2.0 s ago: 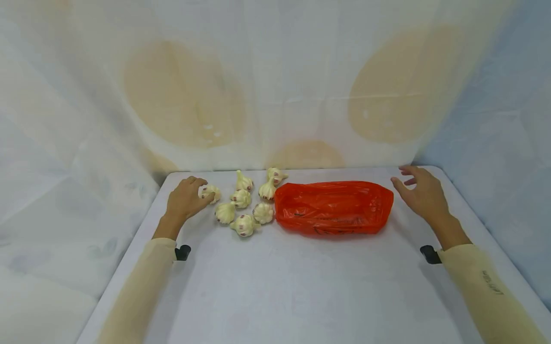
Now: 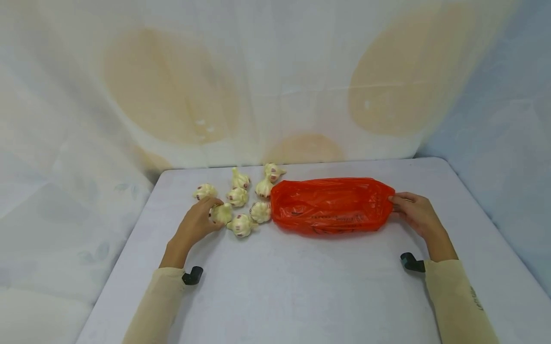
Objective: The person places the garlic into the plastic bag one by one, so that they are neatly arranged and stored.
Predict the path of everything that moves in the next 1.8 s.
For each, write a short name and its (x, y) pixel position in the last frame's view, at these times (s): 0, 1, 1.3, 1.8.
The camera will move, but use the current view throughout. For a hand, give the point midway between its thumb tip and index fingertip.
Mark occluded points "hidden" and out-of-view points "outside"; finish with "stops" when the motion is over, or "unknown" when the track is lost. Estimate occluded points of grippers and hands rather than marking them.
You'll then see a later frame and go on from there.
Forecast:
white garlic bulb: (221, 213) (224, 212) (223, 212) (240, 187)
left hand: (225, 214) (227, 213) (227, 212) (245, 187)

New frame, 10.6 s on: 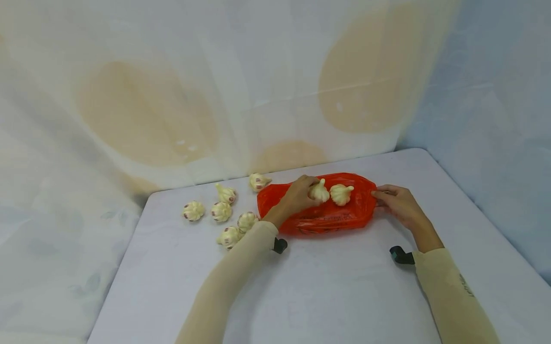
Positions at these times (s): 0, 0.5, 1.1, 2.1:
left hand: (322, 192) (323, 194) (324, 193) (307, 183)

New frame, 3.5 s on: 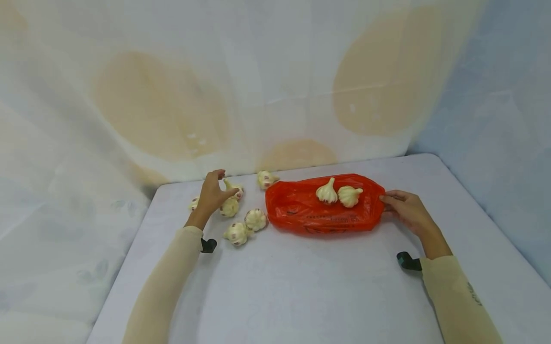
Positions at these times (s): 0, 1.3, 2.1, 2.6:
white garlic bulb: (234, 190) (234, 188) (239, 177) (258, 167)
left hand: (233, 180) (237, 189) (242, 178) (261, 169)

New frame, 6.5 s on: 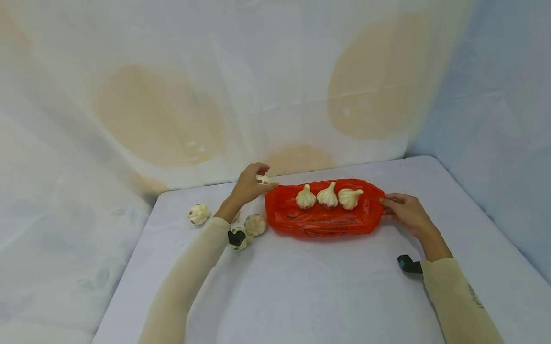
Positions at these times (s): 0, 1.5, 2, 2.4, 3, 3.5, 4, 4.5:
white garlic bulb: (199, 214) (199, 214) (200, 213) (200, 202) (206, 199) (207, 199) (212, 187) (241, 179)
left hand: (273, 177) (194, 205) (198, 206) (201, 200) (209, 200) (209, 198) (216, 187) (244, 179)

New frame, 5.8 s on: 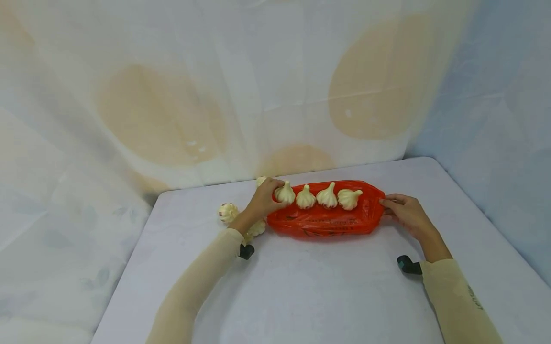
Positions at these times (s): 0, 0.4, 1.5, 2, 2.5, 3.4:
left hand: (288, 194) (288, 196) (290, 198) (286, 194) (267, 187) (219, 198)

